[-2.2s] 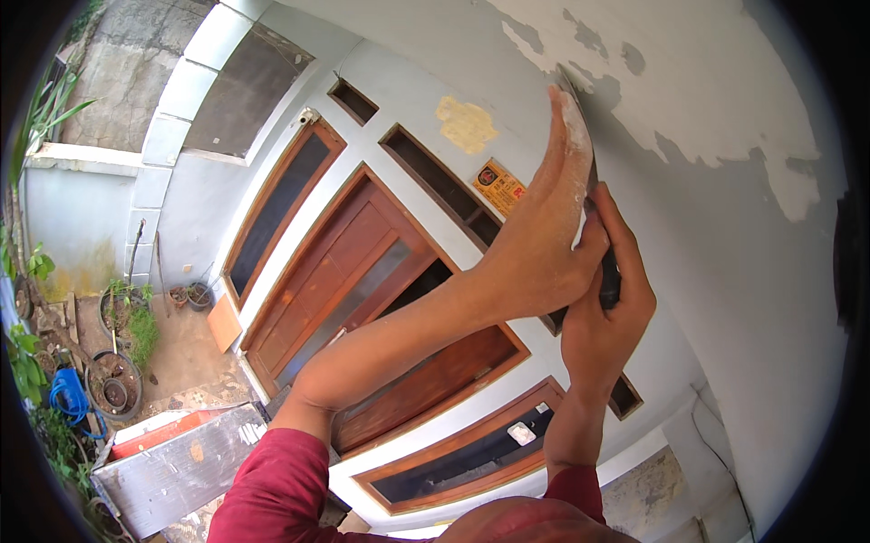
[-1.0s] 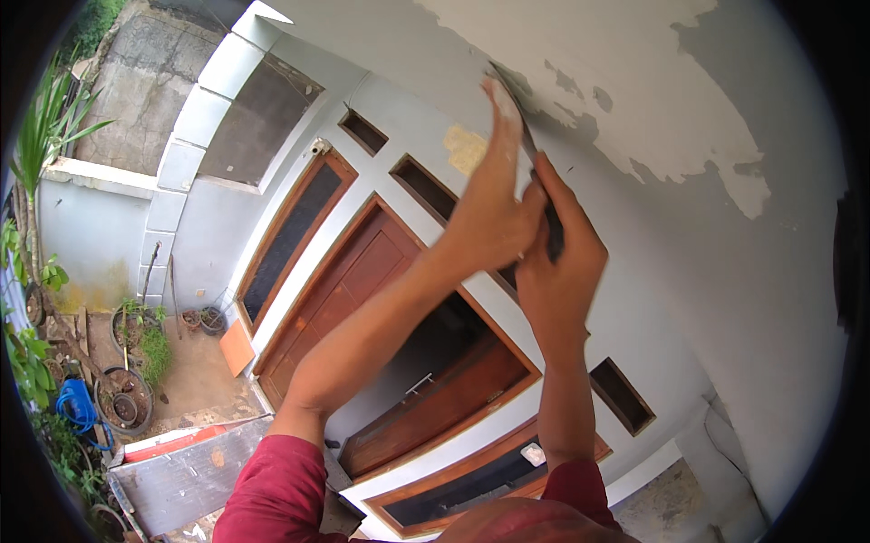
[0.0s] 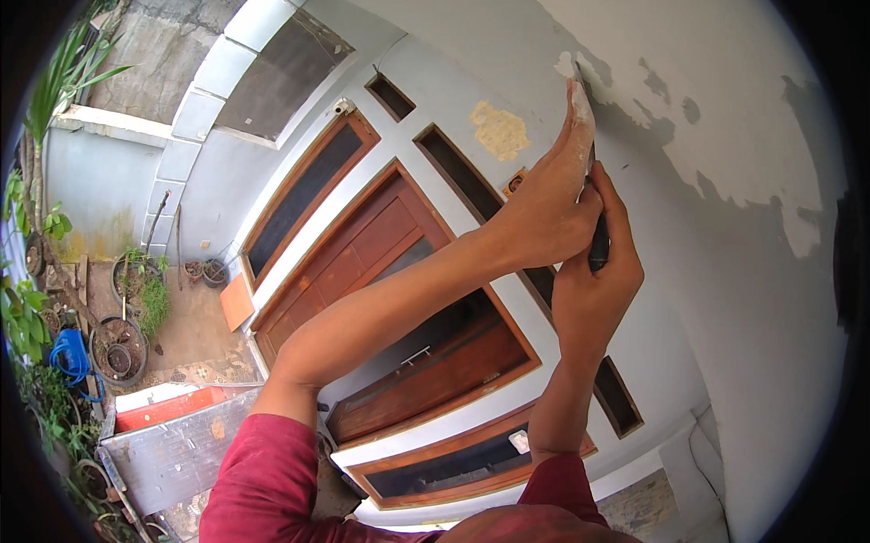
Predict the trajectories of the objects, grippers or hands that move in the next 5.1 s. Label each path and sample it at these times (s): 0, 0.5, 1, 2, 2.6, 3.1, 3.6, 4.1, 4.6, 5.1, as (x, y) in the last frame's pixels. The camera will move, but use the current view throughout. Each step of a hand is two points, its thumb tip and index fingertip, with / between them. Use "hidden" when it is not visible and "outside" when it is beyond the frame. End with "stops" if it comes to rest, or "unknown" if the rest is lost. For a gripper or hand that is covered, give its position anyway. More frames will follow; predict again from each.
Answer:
metal paint scraper with dark handle: (591, 160) (555, 115) (586, 139) (615, 231) (594, 223) (612, 232) (588, 164) (518, 62) (476, 60) (380, 307)
left hand: (586, 189)/(571, 83) (565, 151)/(536, 53) (588, 164)/(562, 57) (597, 189)/(586, 75) (577, 179)/(570, 62) (597, 189)/(590, 72) (579, 157)/(548, 51) (529, 91)/(489, 2) (484, 85)/(461, 16) (501, 195)/(496, 194)
right hand: (578, 221)/(591, 171) (561, 173)/(569, 128) (582, 200)/(592, 150) (591, 219)/(608, 162) (573, 206)/(590, 155) (593, 213)/(610, 160) (572, 181)/(584, 128) (523, 116)/(524, 68) (475, 107)/(486, 71) (388, 309)/(390, 273)

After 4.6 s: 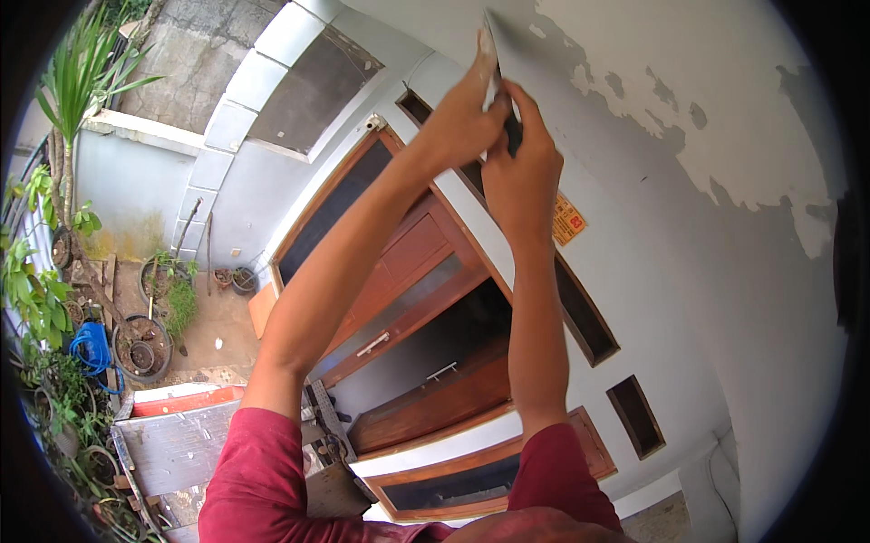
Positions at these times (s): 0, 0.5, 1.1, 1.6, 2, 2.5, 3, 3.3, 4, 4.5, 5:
metal paint scraper with dark handle: (498, 81) (407, 316) (300, 341) (252, 376) (235, 399) (247, 374) (343, 301) (598, 128) (668, 82) (787, 204) (750, 183)
left hand: (505, 105)/(482, 39) (521, 210)/(517, 209) (417, 55)/(364, 108) (403, 128)/(385, 147) (433, 150)/(398, 176) (443, 231)/(434, 239) (398, 151)/(384, 151) outside/(433, 6) (709, 3)/outside (796, 122)/(709, 15) (747, 55)/(682, 11)
right hand: (498, 127)/(507, 91) (414, 317)/(418, 284) (302, 391)/(296, 350) (275, 420)/(259, 380) (266, 437)/(250, 388) (264, 409)/(260, 365) (353, 346)/(323, 314) (632, 225)/(543, 85) (734, 299)/(673, 52) (795, 304)/(811, 332) (779, 299)/(798, 301)

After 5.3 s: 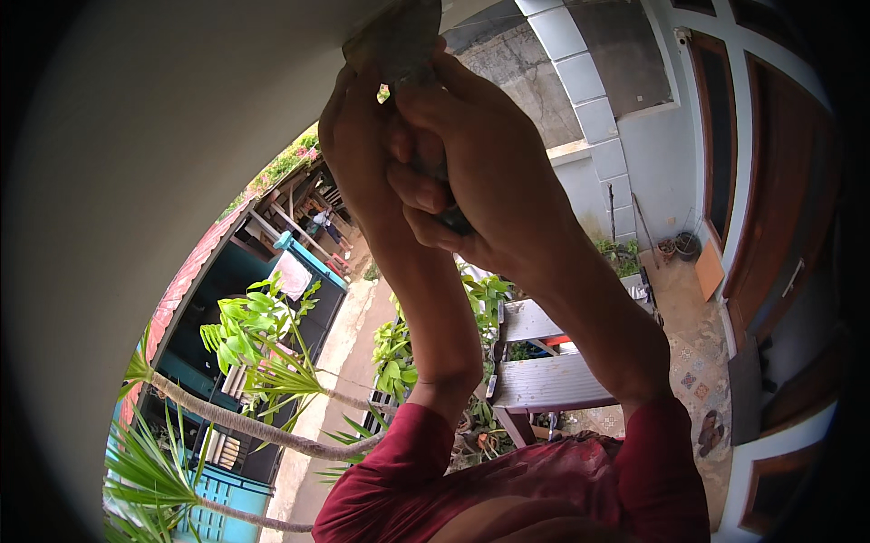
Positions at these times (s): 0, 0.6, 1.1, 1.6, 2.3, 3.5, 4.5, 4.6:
metal paint scraper with dark handle: (408, 75) (395, 71) (394, 75) (391, 83) (375, 103) (349, 119) stops
left hand: (389, 80)/(390, 54) (360, 73)/(378, 71) (371, 74)/(386, 63) (362, 75)/(374, 80) (352, 96)/(363, 86) (337, 110)/(328, 83) stops
right hand: (399, 88)/(385, 95) (381, 93)/(376, 96) (387, 86)/(380, 85) (390, 93)/(393, 94) (374, 118)/(369, 109) (364, 161)/(363, 114) (365, 157)/(364, 118) (364, 154)/(362, 118)

